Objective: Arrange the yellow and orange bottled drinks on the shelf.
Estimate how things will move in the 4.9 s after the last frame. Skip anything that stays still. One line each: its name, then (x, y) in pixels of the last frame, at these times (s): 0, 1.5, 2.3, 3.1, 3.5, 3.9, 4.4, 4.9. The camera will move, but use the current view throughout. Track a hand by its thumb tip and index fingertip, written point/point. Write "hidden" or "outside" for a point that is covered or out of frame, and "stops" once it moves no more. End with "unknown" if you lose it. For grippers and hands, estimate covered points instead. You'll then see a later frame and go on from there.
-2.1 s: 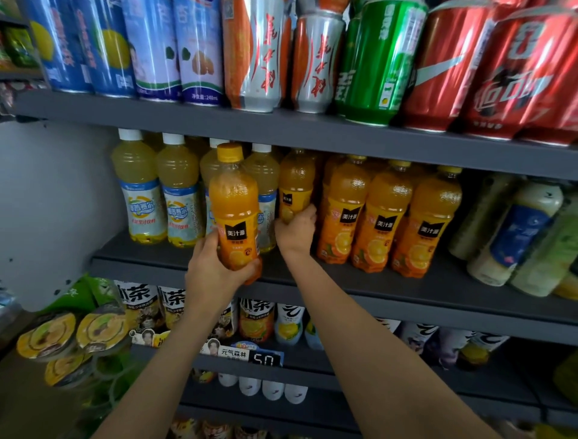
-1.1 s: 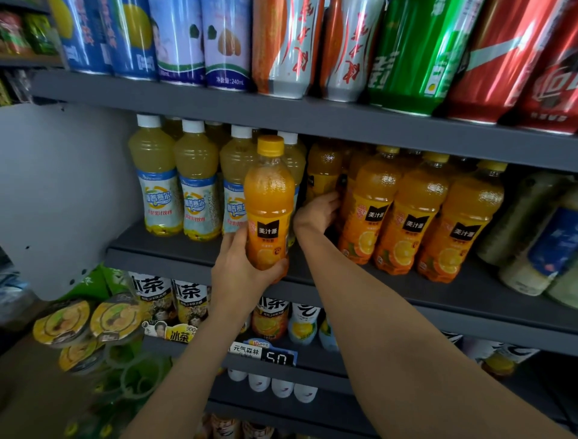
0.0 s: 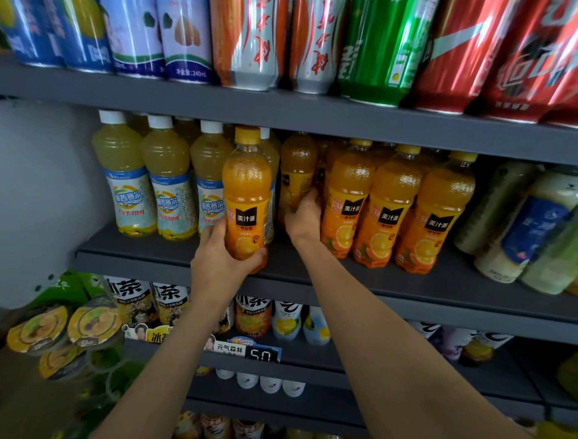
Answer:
orange juice bottle with yellow cap: (247, 197) (249, 198) (250, 196) (255, 200) (297, 196) stops
orange juice bottle with yellow cap: (435, 215) (435, 215) (435, 215) (435, 215) (435, 215) (437, 211) (426, 208) (422, 210)
left hand: (264, 247)/(227, 207) (266, 240)/(227, 207) (265, 239)/(226, 207) (270, 241)/(234, 210) (309, 227)/(277, 203) (310, 224)/(281, 203) (305, 224)/(280, 197) (357, 241)/(325, 212)
right hand: (286, 208)/(305, 192) (276, 205)/(310, 188) (287, 207)/(322, 192) (286, 232)/(310, 200) (380, 229)/(391, 197) (401, 231)/(460, 215) (379, 239)/(444, 216) (397, 249)/(426, 230)

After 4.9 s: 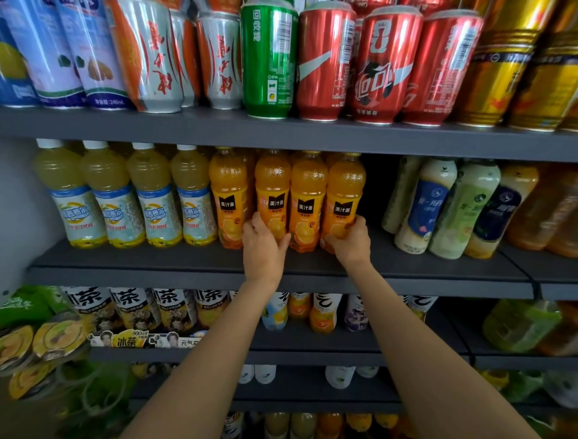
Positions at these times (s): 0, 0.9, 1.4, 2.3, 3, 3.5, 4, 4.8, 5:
orange juice bottle with yellow cap: (273, 195) (272, 194) (272, 194) (269, 195) (269, 193) (262, 186) (262, 186) (265, 191) (266, 190)
left hand: (286, 232)/(257, 209) (246, 225)/(218, 205) (246, 236)/(223, 213) (250, 233)/(216, 221) (245, 236)/(222, 220) (242, 223)/(229, 204) (242, 238)/(226, 213) (244, 224)/(219, 203) (245, 222)/(219, 201)
right hand: (324, 235)/(349, 216) (265, 231)/(283, 211) (264, 238)/(279, 216) (266, 232)/(286, 215) (259, 234)/(284, 215) (252, 197)/(253, 179) (207, 195)/(243, 163) (260, 222)/(285, 219) (259, 223)/(286, 217)

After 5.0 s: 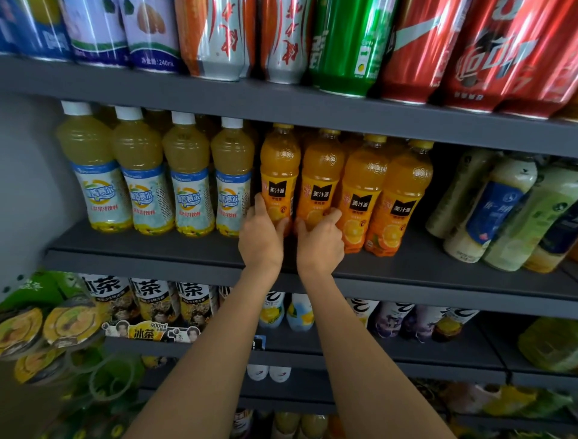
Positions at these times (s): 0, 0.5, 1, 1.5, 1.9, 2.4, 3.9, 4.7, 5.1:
left hand: (285, 215)/(257, 190) (284, 226)/(252, 190) (327, 230)/(299, 198) (324, 219)/(296, 197) (322, 219)/(295, 194) (333, 225)/(307, 200) (323, 229)/(292, 204) (289, 233)/(262, 213) (287, 219)/(250, 197)
right hand: (303, 217)/(331, 212) (300, 221)/(330, 214) (348, 216)/(381, 208) (344, 216)/(364, 216) (347, 217)/(368, 215) (372, 228)/(413, 207) (345, 233)/(370, 228) (326, 231)/(345, 221) (303, 218)/(331, 218)

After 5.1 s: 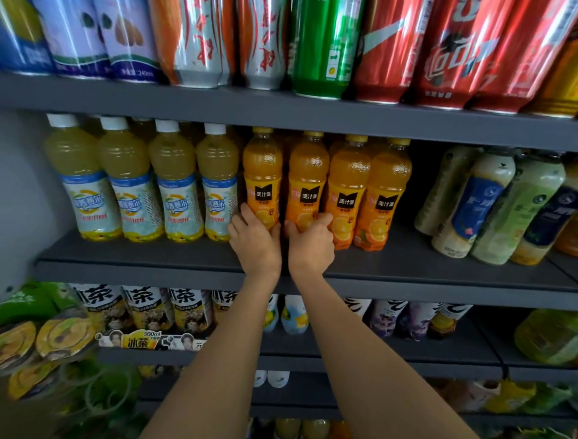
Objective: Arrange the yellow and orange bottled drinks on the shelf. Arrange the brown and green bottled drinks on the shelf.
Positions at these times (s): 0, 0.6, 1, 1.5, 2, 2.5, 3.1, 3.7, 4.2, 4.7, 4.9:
orange juice bottle with yellow cap: (306, 184) (307, 182) (307, 184) (304, 198) (304, 198) (304, 198) (304, 198) (304, 198) (304, 198) hidden hidden
orange juice bottle with yellow cap: (347, 191) (347, 191) (347, 191) (345, 189) (343, 205) stops
left hand: (275, 221)/(238, 201) (275, 218)/(240, 196) (273, 218)/(237, 197) (268, 238)/(247, 205) (302, 254)/(304, 223) (389, 267)/(393, 249) outside outside/(576, 221) outside/(571, 227) outside/(555, 218) outside/(558, 216)
right hand: (290, 219)/(318, 219) (289, 220)/(320, 213) (289, 220)/(317, 221) (315, 226)/(337, 222) (334, 238)/(360, 229) (455, 250)/(464, 241) outside outside outside outside outside

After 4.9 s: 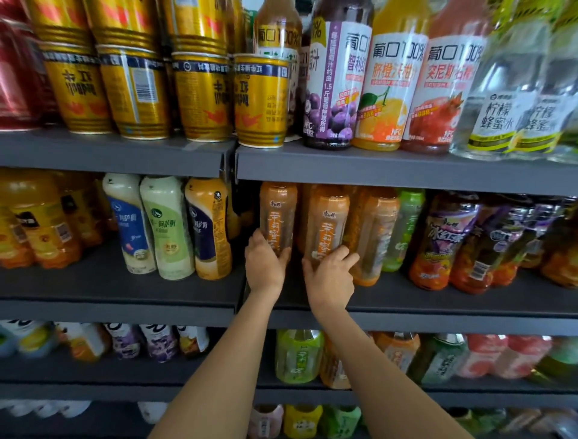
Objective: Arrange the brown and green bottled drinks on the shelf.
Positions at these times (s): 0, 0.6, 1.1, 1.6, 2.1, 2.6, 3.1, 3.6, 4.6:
brown honey tea bottle: (277, 222) (278, 220) (280, 219) (298, 223) stops
brown honey tea bottle: (326, 226) (320, 220) (313, 219) (316, 222) (316, 217) (336, 208) (336, 208) (336, 208) (319, 219)
brown honey tea bottle: (373, 235) (373, 235) (373, 235) (371, 229) (362, 228) (313, 238) (304, 239) (306, 238) (360, 228)
left hand: (289, 247)/(264, 231) (288, 246)/(259, 232) (290, 248)/(259, 231) (326, 256)/(298, 232) (323, 247)/(293, 235) (332, 256)/(299, 231) (321, 258)/(292, 233) (323, 259)/(294, 233) (327, 243)/(292, 230)
right hand: (307, 256)/(337, 253) (301, 248)/(333, 240) (296, 250)/(327, 238) (351, 257)/(383, 244) (349, 255)/(374, 241) (338, 270)/(337, 249) (330, 245)/(352, 234) (344, 250)/(370, 238) (349, 256)/(372, 239)

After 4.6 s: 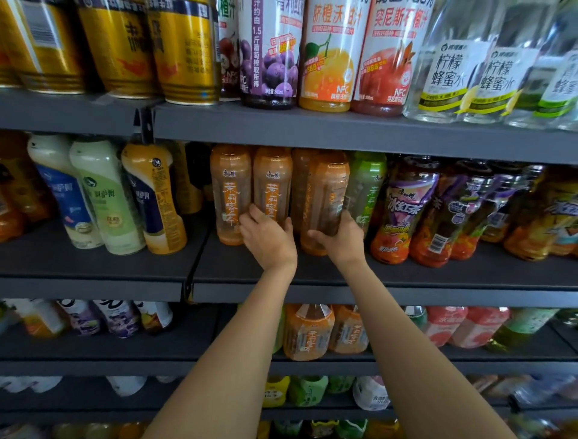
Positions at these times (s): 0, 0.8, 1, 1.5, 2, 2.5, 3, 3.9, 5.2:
brown honey tea bottle: (272, 190) (267, 199) (239, 207) (220, 205) (219, 204) (219, 204) (225, 205) (267, 195) (266, 193)
brown honey tea bottle: hidden hidden (276, 181) (273, 180) (271, 179) (272, 178) (264, 176) hidden hidden
left hand: (285, 216)/(249, 202) (282, 232)/(247, 219) (257, 240)/(222, 225) (238, 238)/(206, 220) (237, 240)/(206, 220) (236, 240)/(205, 219) (247, 239)/(212, 221) (247, 215)/(221, 201) (285, 232)/(257, 206)
right hand: (308, 229)/(334, 213) (298, 230)/(311, 217) (271, 215)/(282, 200) (272, 206)/(287, 184) (270, 203)/(275, 184) (260, 192)/(287, 178) (230, 210)/(244, 198) (259, 220)/(280, 204) (293, 229)/(325, 221)

